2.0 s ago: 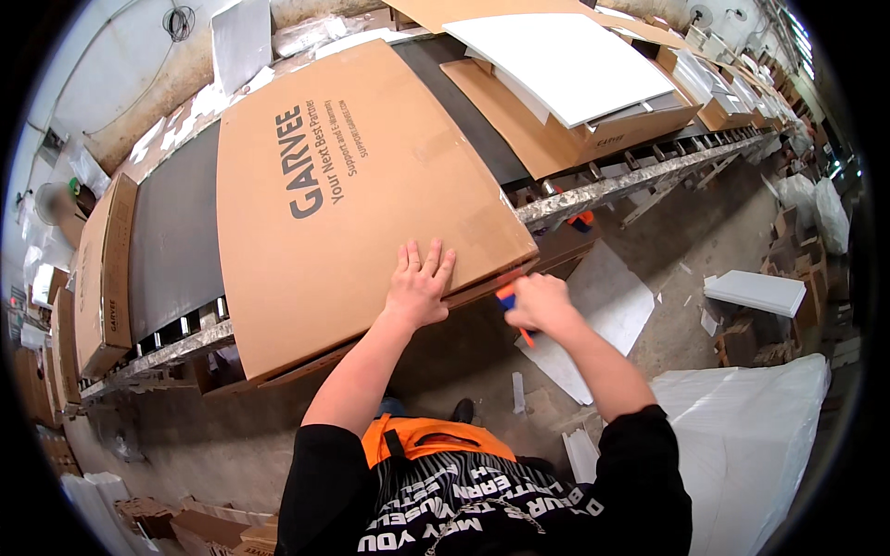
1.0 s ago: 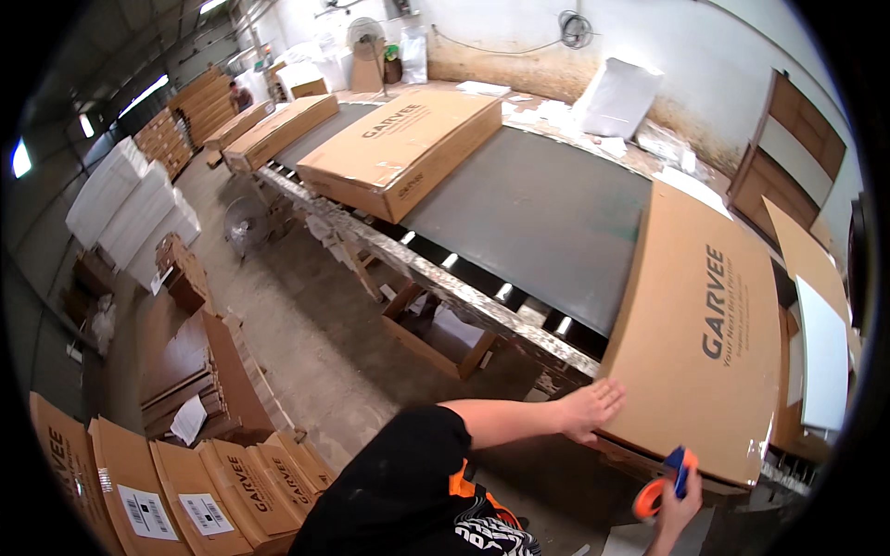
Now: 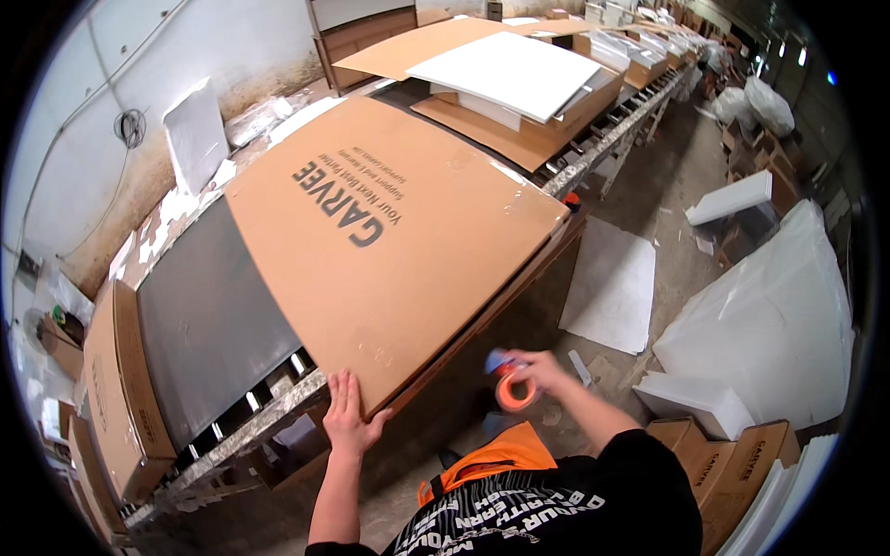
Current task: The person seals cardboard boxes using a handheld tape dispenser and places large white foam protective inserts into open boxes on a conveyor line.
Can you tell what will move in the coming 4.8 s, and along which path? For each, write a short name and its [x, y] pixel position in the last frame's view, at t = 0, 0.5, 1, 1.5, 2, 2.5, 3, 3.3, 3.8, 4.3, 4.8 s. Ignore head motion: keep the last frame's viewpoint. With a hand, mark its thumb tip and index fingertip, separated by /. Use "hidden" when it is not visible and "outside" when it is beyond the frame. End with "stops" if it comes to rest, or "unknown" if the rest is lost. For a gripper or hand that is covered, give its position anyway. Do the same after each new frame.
orange and blue tape dispenser: [510, 381] [590, 220] [538, 279] [434, 389] [317, 443] [414, 451] [300, 432] [457, 457] [598, 288] [577, 260] [581, 302]
GARVEE cardboard box: [389, 243] [376, 266] [388, 232] [381, 250] [371, 246] [371, 251] [377, 235] [376, 240] [330, 267] [316, 271] [316, 262]
left hand: [388, 415]/[350, 378] [360, 437]/[320, 402] [547, 271]/[540, 261] [477, 320]/[476, 308] [368, 414]/[387, 411] [366, 419]/[404, 380] [359, 413]/[385, 421] [389, 408]/[408, 381] [513, 268]/[509, 223] [525, 260]/[510, 235] [518, 265]/[509, 254]
right hand: [514, 376]/[506, 359] [588, 242]/[579, 242] [515, 325]/[513, 307] [431, 408]/[446, 380] [320, 425]/[333, 413] [412, 438]/[432, 409] [309, 438]/[309, 421] [456, 456]/[466, 437] [559, 308]/[552, 292] [537, 292]/[515, 291] [555, 343]/[539, 331]

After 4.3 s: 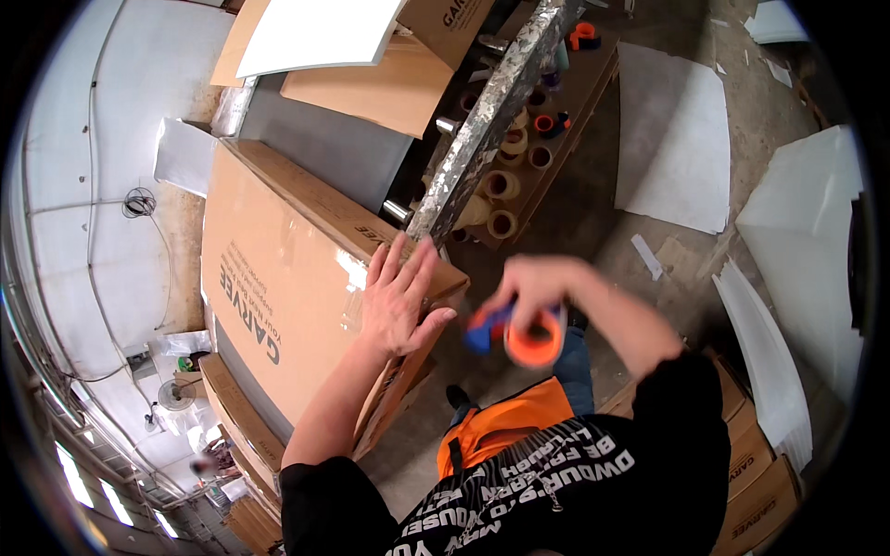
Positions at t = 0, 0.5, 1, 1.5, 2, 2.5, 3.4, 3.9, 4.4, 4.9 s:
orange and blue tape dispenser: [516, 331] [583, 390] [736, 213] [687, 27] outside hidden hidden hidden hidden hidden
GARVEE cardboard box: [306, 292] [308, 274] [273, 247] stops
white foam sheet: [320, 31] [320, 31] outside outside outside outside stops
left hand: [453, 307]/[434, 259] [454, 301]/[442, 284] [350, 65]/[354, 79] [372, 43]/[347, 51] [383, 77]/[349, 86] outside outside outside outside unknown
right hand: [494, 325]/[474, 313] [543, 360]/[531, 332] [700, 244]/[708, 228] [697, 115]/[705, 108] [697, 47]/[702, 43] outside unknown

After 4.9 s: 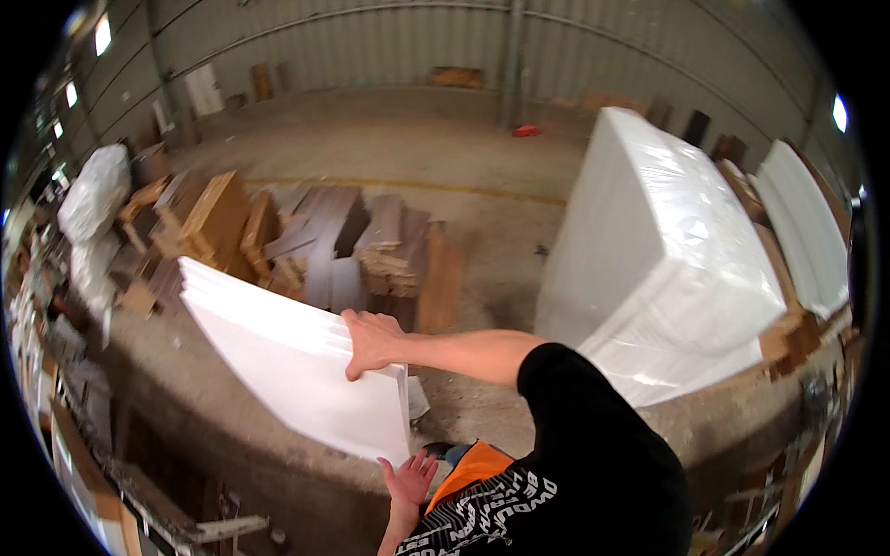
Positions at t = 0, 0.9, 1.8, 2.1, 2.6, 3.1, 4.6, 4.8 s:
white foam sheet: [306, 359] [249, 289] [189, 525] hidden hidden hidden hidden hidden
white foam sheet: [303, 361] [250, 286] [190, 515] hidden hidden hidden hidden hidden
white foam sheet: [300, 364] [251, 282] [192, 508] hidden hidden hidden hidden hidden
left hand: [378, 461]/[414, 455] [264, 506]/[244, 464] outside unknown
right hand: [359, 375]/[356, 326] [532, 330]/[556, 292] [295, 286]/[273, 271] [136, 385]/[120, 370] unknown

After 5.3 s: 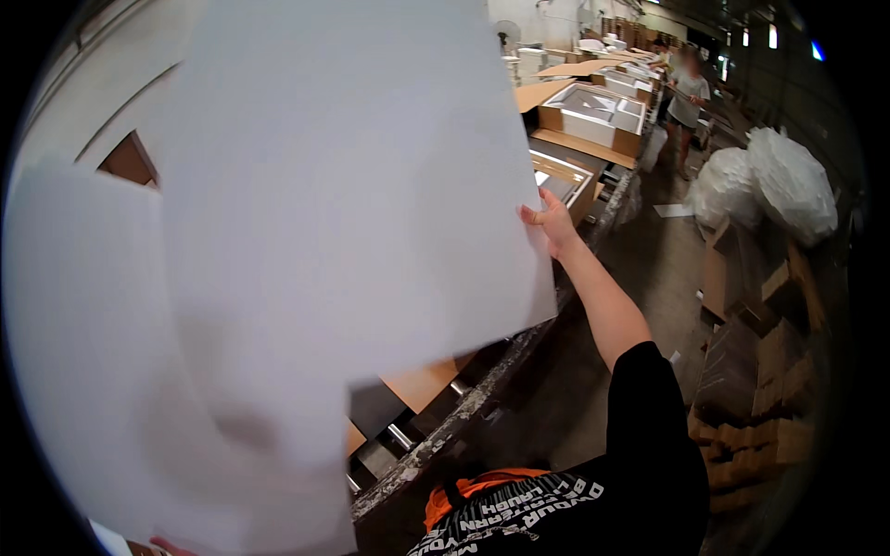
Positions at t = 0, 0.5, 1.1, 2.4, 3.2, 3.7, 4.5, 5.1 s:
orange and blue tape dispenser: [171, 523] [171, 523] [171, 523] [171, 523] [171, 523] [171, 523] [148, 533] [156, 520]
white foam sheet: [355, 188] [454, 207] [539, 155] hidden hidden hidden hidden hidden
white foam sheet: [139, 389] [109, 387] [307, 232] [419, 250] [419, 250] hidden hidden hidden
right hand: [513, 219]/[517, 200] [482, 255]/[515, 259] [562, 279]/[535, 250] [435, 271]/[431, 252] outside outside [141, 532]/[145, 525] [157, 535]/[152, 525]

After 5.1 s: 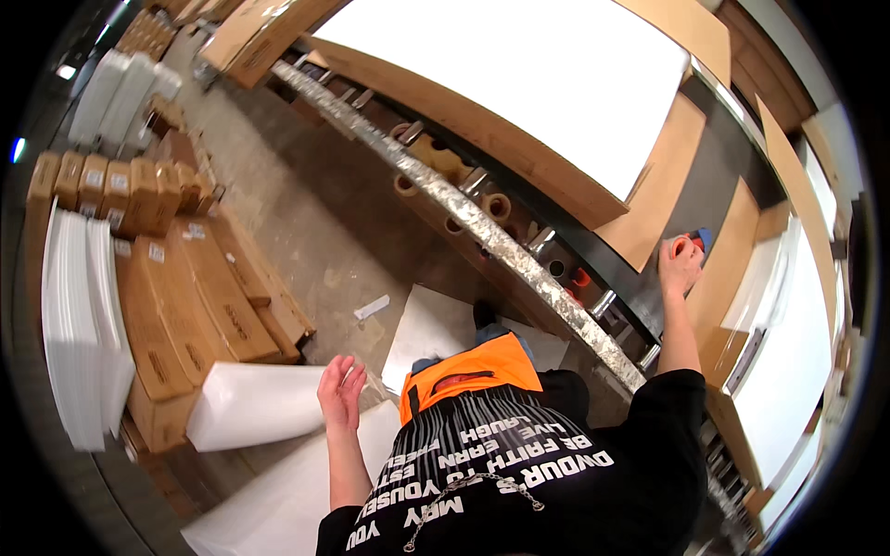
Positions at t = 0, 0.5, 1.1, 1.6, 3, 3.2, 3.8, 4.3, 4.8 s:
orange and blue tape dispenser: [691, 246] [668, 233] [628, 195] stops
GARVEE cardboard box: [515, 111] [515, 111] [515, 111] [515, 111] [496, 77] [501, 67] [505, 62] [518, 61] [504, 56]
white foam sheet: [521, 76] [521, 76] [510, 87] [507, 87] hidden [501, 90] hidden hidden hidden
left hand: [330, 367]/[340, 358] [375, 204]/[373, 185] [363, 78]/[386, 29] [451, 94]/[469, 58] unknown
right hand: [667, 245]/[685, 240] [633, 245]/[662, 225] [536, 150]/[575, 121] [530, 146]/[567, 121] [615, 95]/[629, 80] [601, 97]/[621, 79] [490, 137]/[517, 120] [485, 128]/[498, 127] [506, 117]/[520, 119]

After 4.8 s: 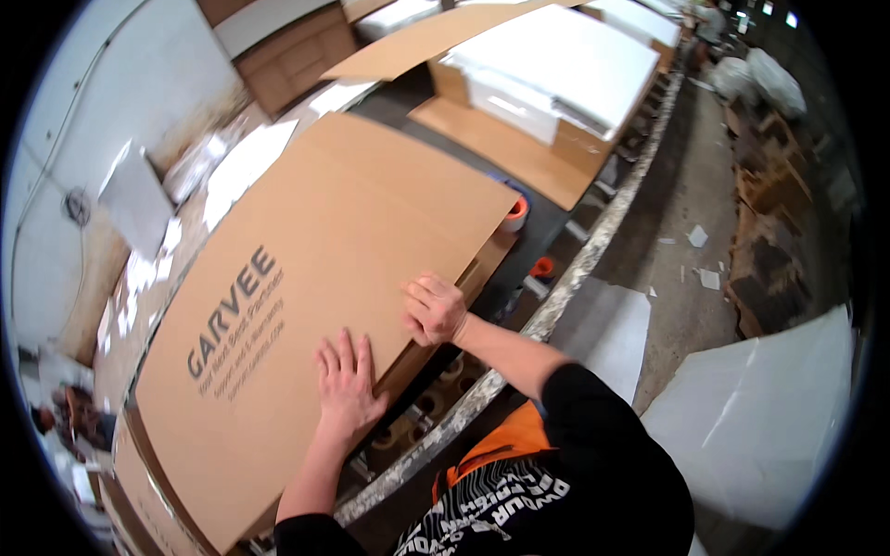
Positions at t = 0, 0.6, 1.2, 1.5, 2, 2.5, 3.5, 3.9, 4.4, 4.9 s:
orange and blue tape dispenser: [513, 207] [513, 207] [491, 213] [507, 216] [340, 269] [302, 333] [243, 456] [335, 496] [340, 514] [225, 552]
GARVEE cardboard box: [306, 313] [315, 317] [316, 312] [316, 317] [285, 366] [288, 371] [269, 397] [242, 422] [237, 446] [220, 440]
left hand: [389, 398]/[360, 339] [393, 396]/[359, 329] [381, 402]/[352, 341] [383, 402]/[355, 343] [386, 385]/[368, 329] [374, 390]/[357, 340] [304, 485]/[269, 452] [302, 482]/[268, 448] [305, 477]/[266, 446] [261, 528]/[220, 500]
right hand: [409, 314]/[412, 300] [423, 316]/[421, 300] [502, 221]/[504, 203] [517, 224]/[515, 202] [356, 257]/[338, 229] [434, 372]/[434, 358] [265, 438]/[242, 409] [354, 490]/[350, 462] [355, 504]/[344, 479] [235, 544]/[210, 524]

